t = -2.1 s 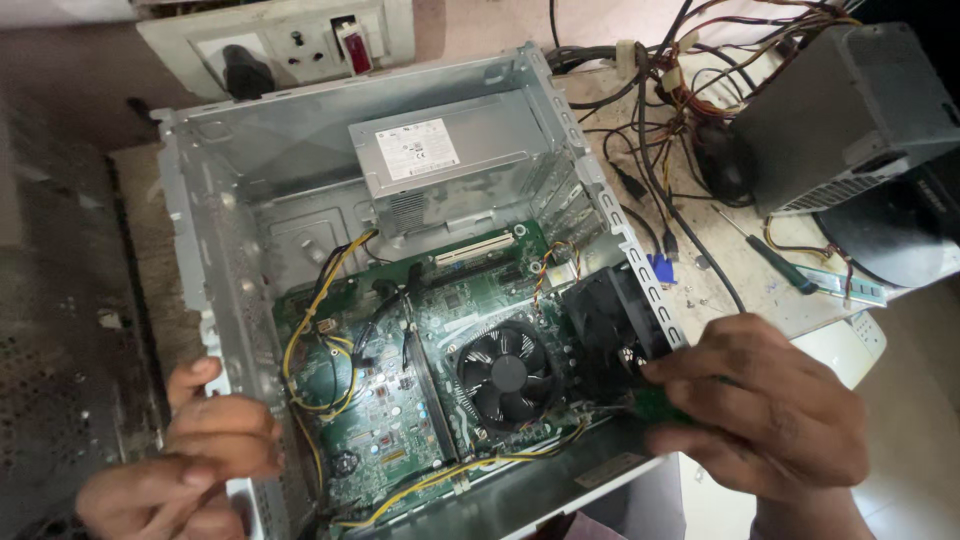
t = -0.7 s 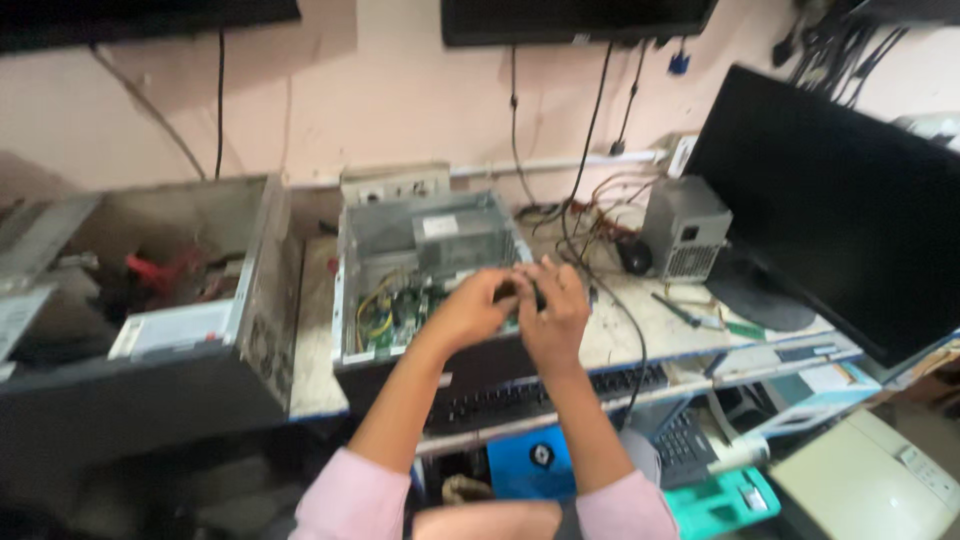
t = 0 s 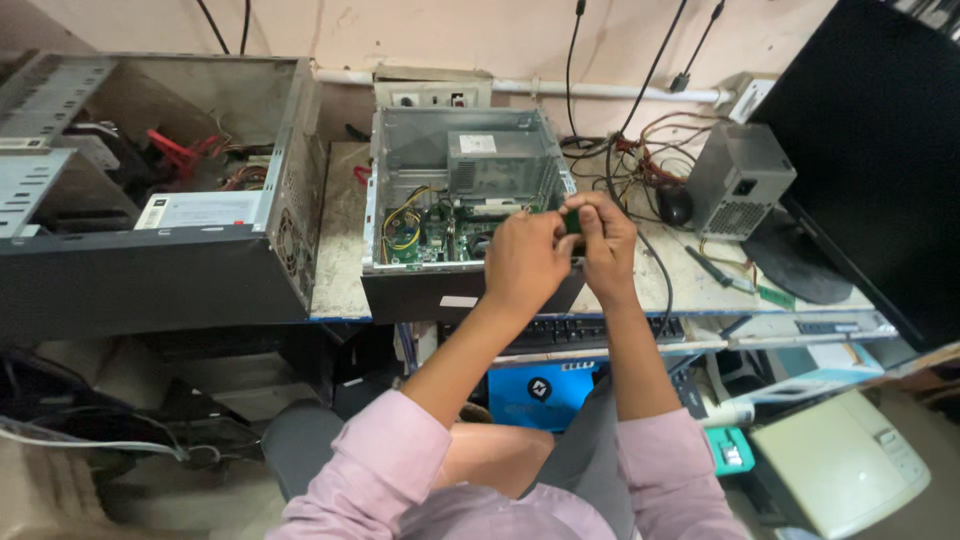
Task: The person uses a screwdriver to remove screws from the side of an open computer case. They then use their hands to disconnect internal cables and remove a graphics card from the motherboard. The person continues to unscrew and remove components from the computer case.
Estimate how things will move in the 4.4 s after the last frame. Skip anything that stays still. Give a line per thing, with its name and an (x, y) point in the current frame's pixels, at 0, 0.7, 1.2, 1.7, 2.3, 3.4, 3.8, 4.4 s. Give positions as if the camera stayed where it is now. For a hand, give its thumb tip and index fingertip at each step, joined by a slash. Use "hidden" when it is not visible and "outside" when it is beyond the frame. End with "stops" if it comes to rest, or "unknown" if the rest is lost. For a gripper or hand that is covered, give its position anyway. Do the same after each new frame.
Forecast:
green-handled screwdriver: (570, 225) (574, 234) (567, 238) (559, 233) (560, 248) (560, 244) (554, 248) (569, 244)
left hand: (571, 243)/(556, 240) (577, 253)/(554, 185) (575, 256)/(554, 185) (577, 258)/(557, 187) (573, 263)/(540, 178) (477, 213)/(480, 176) (477, 234)/(478, 222) (475, 236)/(477, 221)
right hand: (580, 208)/(568, 209) (589, 213)/(573, 207) (572, 216)/(567, 208) (567, 223)/(567, 210) (555, 239)/(571, 224) (565, 261)/(562, 226) (555, 263)/(572, 230) (589, 249)/(568, 242)

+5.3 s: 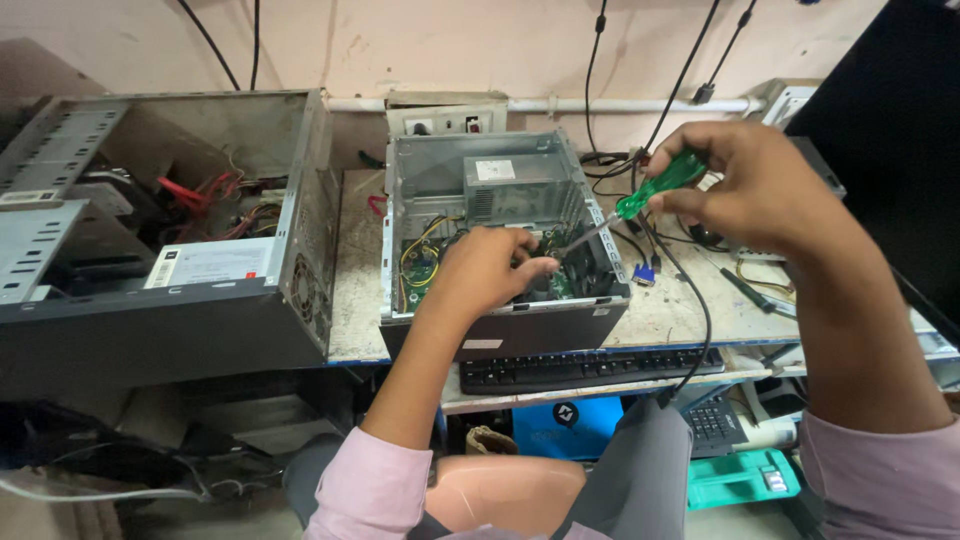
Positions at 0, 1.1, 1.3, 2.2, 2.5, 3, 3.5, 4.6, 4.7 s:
green-handled screwdriver: (626, 210) (851, 307) (778, 241) (533, 332) (560, 374) (577, 368) (493, 253) (524, 300) (507, 275)
left hand: (551, 266)/(531, 254) (675, 312)/(674, 302) (676, 378)/(692, 360) (346, 271)/(374, 272) (354, 270)/(382, 276) (359, 270)/(380, 276) (361, 267)/(382, 277) stops
right hand: (657, 205)/(655, 181) (749, 290)/(767, 272) (685, 267)/(709, 243) (530, 307)/(528, 281) (587, 340)/(580, 320) (615, 355)/(607, 342) (501, 257)/(498, 227) (536, 298)/(543, 276) (517, 273)/(525, 251)

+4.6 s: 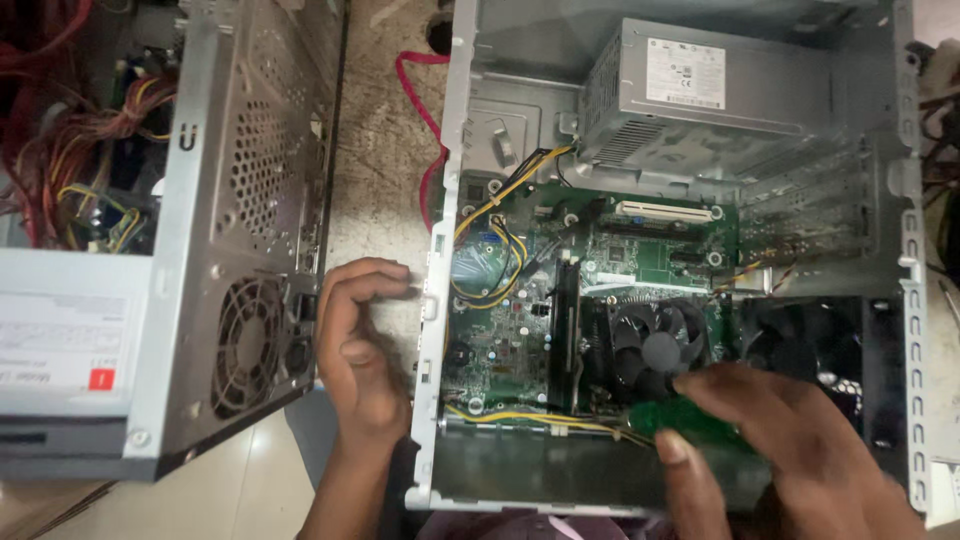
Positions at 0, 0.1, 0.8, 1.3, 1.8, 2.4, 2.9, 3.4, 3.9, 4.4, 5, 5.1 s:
green-handled screwdriver: (648, 420) (646, 421) outside outside outside outside outside outside outside outside outside outside
left hand: (350, 350)/(399, 286) (348, 355)/(395, 288) (352, 358)/(385, 303) (348, 352)/(387, 318) (355, 345)/(389, 316) outside outside outside outside/(735, 526) (674, 533)/(744, 449) outside/(757, 476) outside/(746, 488)
right hand: (672, 430)/(701, 390) (672, 429)/(708, 387) (601, 515)/(720, 485) outside outside outside outside outside outside outside outside outside

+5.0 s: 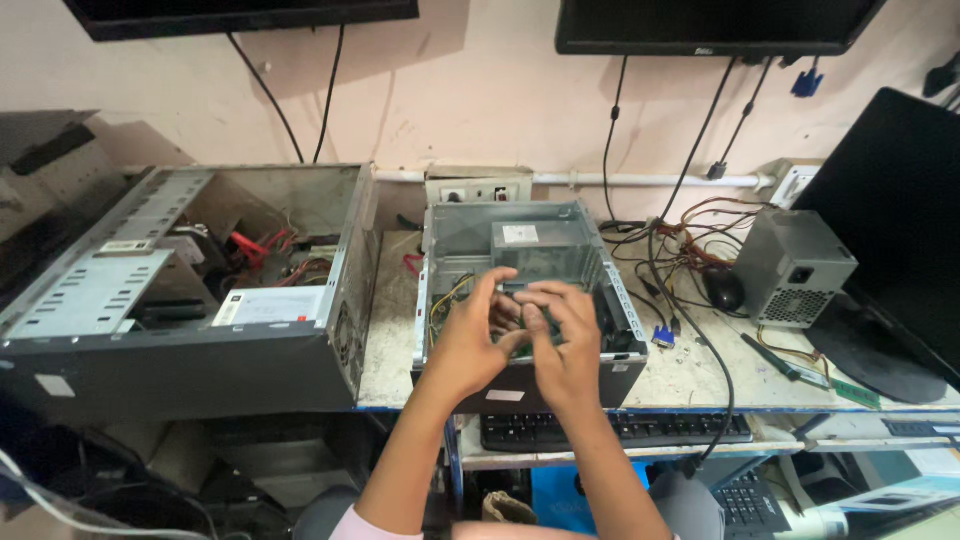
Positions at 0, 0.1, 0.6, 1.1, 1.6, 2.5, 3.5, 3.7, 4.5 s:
green-handled screwdriver: (525, 333) (533, 329) (525, 323) (520, 328) (523, 323) (528, 323) (539, 383) (554, 435) (551, 312)
left hand: (523, 335)/(515, 274) (523, 335)/(511, 274) (520, 338)/(515, 271) (527, 338)/(514, 271) (520, 343)/(516, 274) (515, 336)/(508, 263) (480, 288)/(459, 267) (483, 301)/(458, 278) (481, 278)/(486, 245)
right hand: (523, 311)/(525, 297) (523, 308)/(524, 297) (532, 305)/(526, 290) (521, 305)/(527, 290) (526, 308)/(524, 294) (517, 315)/(521, 293) (570, 395)/(565, 372) (585, 411)/(584, 410) (583, 314)/(590, 300)

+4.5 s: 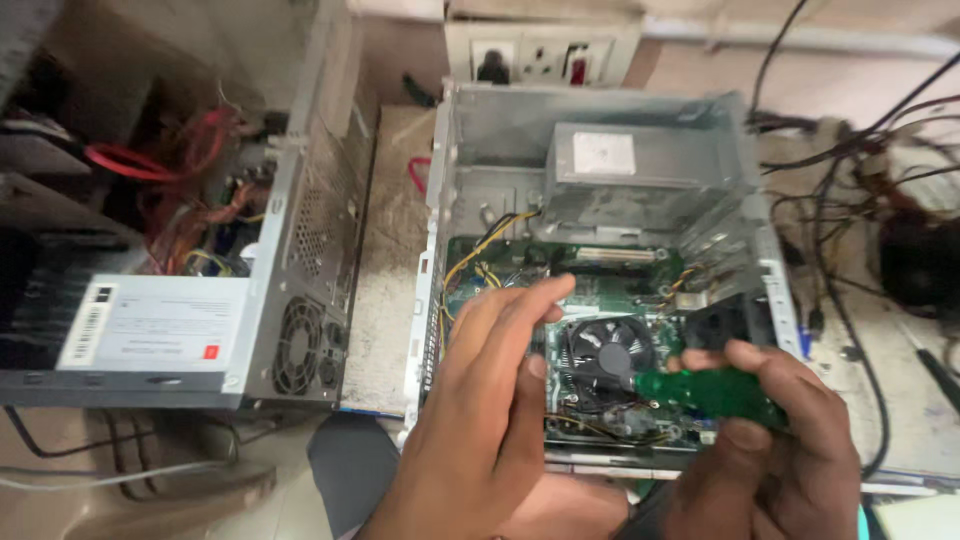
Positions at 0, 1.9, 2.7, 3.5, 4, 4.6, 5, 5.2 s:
green-handled screwdriver: (660, 387) outside (532, 415) (550, 429) (556, 452) (411, 462) (414, 527) hidden
left hand: (538, 355)/(559, 281) outside (356, 328)/(405, 309) (368, 328)/(416, 313) (374, 324)/(417, 313) (363, 344)/(407, 327) (372, 483)/(397, 388) (388, 498)/(434, 409)
right hand: (734, 429)/(749, 386) outside (595, 425)/(584, 386) (620, 454)/(597, 400) (601, 459)/(591, 426) (397, 447)/(400, 415) (388, 487)/(386, 484) (392, 524)/(392, 524)

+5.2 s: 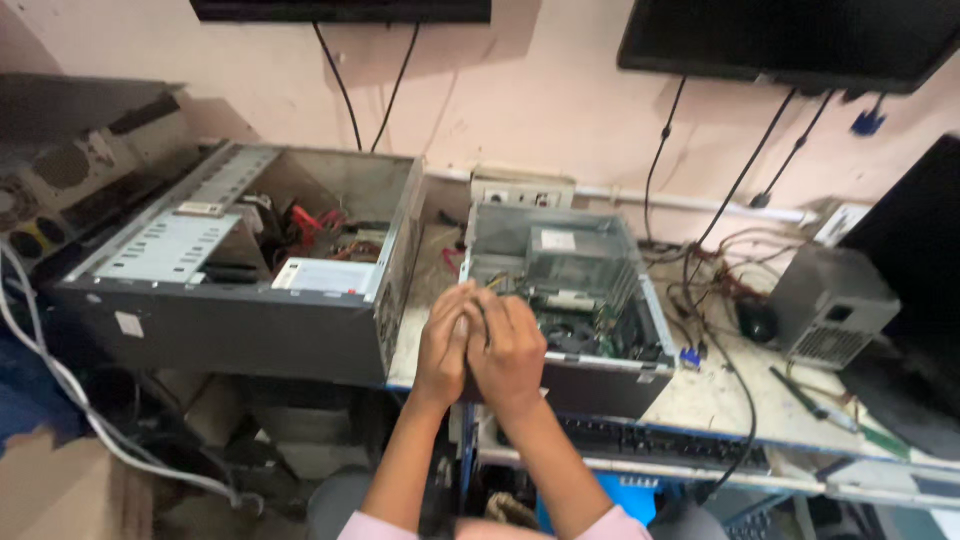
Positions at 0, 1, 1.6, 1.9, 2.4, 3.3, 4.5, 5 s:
green-handled screwdriver: hidden hidden hidden (486, 321) (492, 319) (500, 320) (481, 328) (495, 301)
left hand: (465, 315)/(482, 297) (468, 337)/(462, 287) (472, 337)/(464, 300) (475, 336)/(471, 300) (480, 328)/(484, 306) (501, 332)/(491, 313) (497, 341)/(490, 314) (473, 318)/(469, 284)
right hand: (472, 308)/(476, 294) (478, 290)/(467, 284) (462, 291)/(461, 315) (460, 307)/(455, 288) (470, 309)/(476, 294) (499, 292)/(493, 273) (486, 327)/(499, 313) (480, 310)/(489, 290)

